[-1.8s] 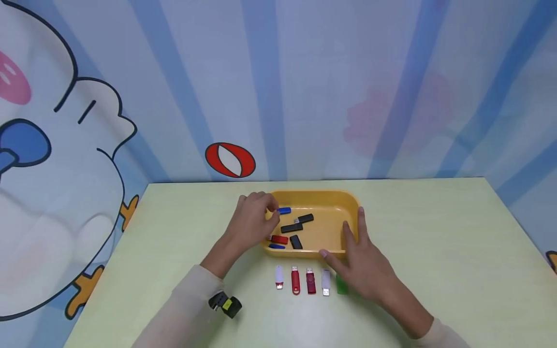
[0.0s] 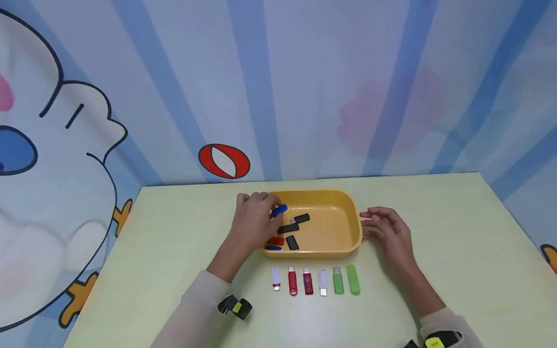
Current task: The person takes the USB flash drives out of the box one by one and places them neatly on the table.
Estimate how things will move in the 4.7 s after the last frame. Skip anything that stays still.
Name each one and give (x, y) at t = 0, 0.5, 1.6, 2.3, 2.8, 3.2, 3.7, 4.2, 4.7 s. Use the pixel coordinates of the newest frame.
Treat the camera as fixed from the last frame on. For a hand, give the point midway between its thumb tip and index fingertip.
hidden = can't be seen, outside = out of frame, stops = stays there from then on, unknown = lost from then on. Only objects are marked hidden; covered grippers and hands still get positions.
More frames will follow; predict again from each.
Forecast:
blue USB flash drive: hidden (280, 220) (267, 263) (268, 280) (269, 295) (270, 302) (272, 304) stops

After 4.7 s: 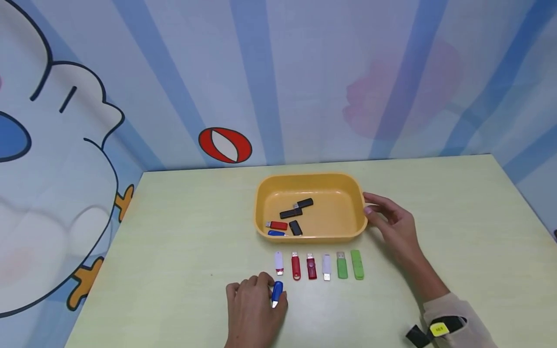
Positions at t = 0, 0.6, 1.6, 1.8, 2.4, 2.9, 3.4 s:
left hand: (280, 281) (281, 280) (277, 278) (270, 267) (264, 232) (271, 219) (276, 217)

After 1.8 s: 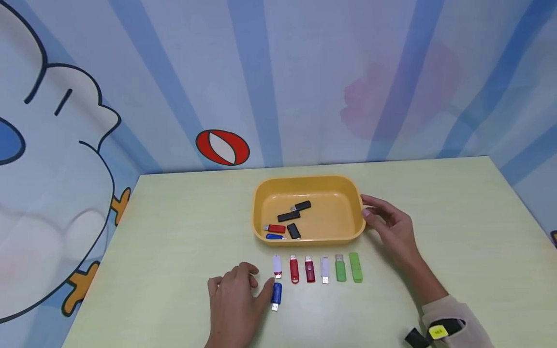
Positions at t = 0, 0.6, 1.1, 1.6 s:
left hand: (268, 271) (262, 235) (269, 222) (274, 220)

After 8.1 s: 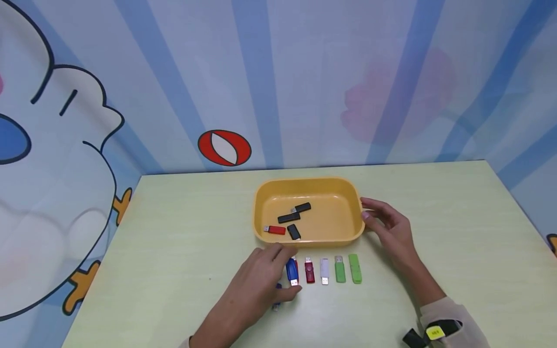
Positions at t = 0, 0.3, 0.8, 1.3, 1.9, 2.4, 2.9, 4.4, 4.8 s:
blue USB flash drive: (292, 272) (292, 277) (295, 288) (298, 301) (295, 305) stops
left hand: (298, 262) (298, 269) (300, 279) (303, 293) (300, 301) (300, 302) (300, 302) (289, 266) (278, 238)

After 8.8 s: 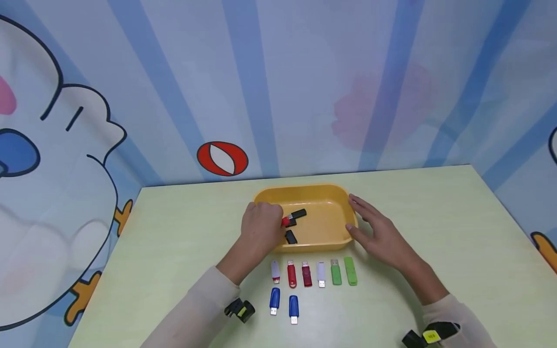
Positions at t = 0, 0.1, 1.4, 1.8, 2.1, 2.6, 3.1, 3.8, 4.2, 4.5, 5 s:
red USB flash drive: hidden (286, 221) (293, 243) (295, 259) (298, 268) (304, 283) (312, 293) (313, 300) stops

